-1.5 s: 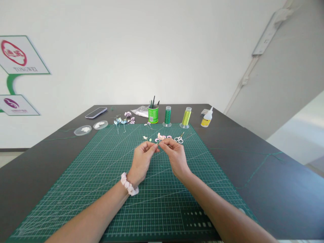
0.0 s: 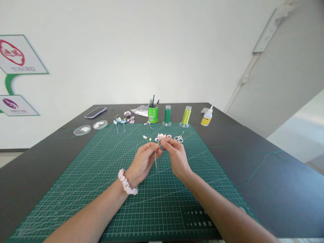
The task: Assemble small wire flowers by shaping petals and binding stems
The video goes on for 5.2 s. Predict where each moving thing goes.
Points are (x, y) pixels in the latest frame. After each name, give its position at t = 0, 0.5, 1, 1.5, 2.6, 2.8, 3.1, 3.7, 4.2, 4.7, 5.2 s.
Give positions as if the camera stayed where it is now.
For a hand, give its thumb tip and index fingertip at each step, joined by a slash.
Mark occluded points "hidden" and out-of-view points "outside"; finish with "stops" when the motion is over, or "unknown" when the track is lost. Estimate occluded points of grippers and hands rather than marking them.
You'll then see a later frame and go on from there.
pale pink wire-stemmed flower: (160, 137) (161, 137) (161, 137) (159, 137) (161, 138) (160, 138) (160, 137) (152, 131) (148, 128) (154, 132) (155, 131)
long green thread: (259, 166) (259, 166) (258, 165) (258, 166) (259, 165) (258, 165) (259, 166) (257, 166) (204, 147) (213, 148) (220, 155)
left hand: (161, 144)/(159, 152) (162, 145)/(160, 151) (161, 144)/(160, 151) (159, 143)/(157, 149) (158, 144)/(158, 150) (158, 143)/(158, 149) (156, 141)/(157, 148) (150, 137)/(150, 141) (146, 135)/(145, 137) (151, 137)/(149, 142) (154, 137)/(152, 141)
right hand: (161, 142)/(160, 146) (159, 142)/(161, 147) (160, 142)/(161, 147) (156, 144)/(156, 149) (158, 148)/(157, 143) (156, 148)/(157, 148) (155, 147)/(157, 150) (158, 149)/(160, 151) (204, 142)/(208, 147) (219, 141)/(208, 128) (151, 143)/(152, 142)

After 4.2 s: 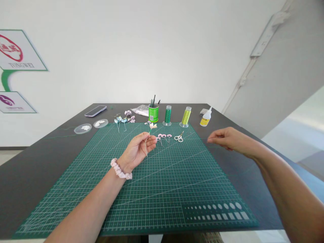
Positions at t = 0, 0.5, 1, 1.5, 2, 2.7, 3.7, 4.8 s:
pale pink wire-stemmed flower: (152, 128) (159, 131) (159, 131) (162, 132) (165, 133) (163, 134) (163, 135) (161, 135)
long green thread: (205, 146) (214, 147) (220, 153) stops
left hand: (150, 134)/(149, 136) (155, 136)/(154, 140) (158, 136)/(156, 140) (160, 136)/(159, 141) (160, 140)/(161, 141) (156, 140)/(159, 143) (156, 141)/(156, 144) (157, 141)/(156, 144)
right hand: (204, 141)/(208, 146) (219, 140)/(208, 128) (155, 142)/(156, 141) (160, 139)/(161, 141) (161, 137)/(161, 142) (161, 139)/(162, 144) stops

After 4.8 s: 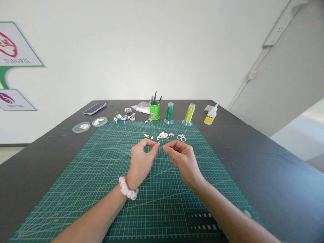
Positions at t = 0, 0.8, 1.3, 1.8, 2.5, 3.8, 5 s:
pale pink wire-stemmed flower: (163, 137) (163, 136) (162, 137) (162, 137) (162, 138) (161, 138) (166, 143)

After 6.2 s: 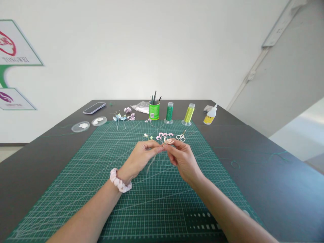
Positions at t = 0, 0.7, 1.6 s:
pale pink wire-stemmed flower: (167, 142) (156, 133) (149, 134)
left hand: (165, 148)/(165, 154) (158, 140)/(158, 143) (158, 140)/(154, 144)
right hand: (164, 145)/(166, 148) (160, 148)/(163, 154) (162, 146)/(165, 154)

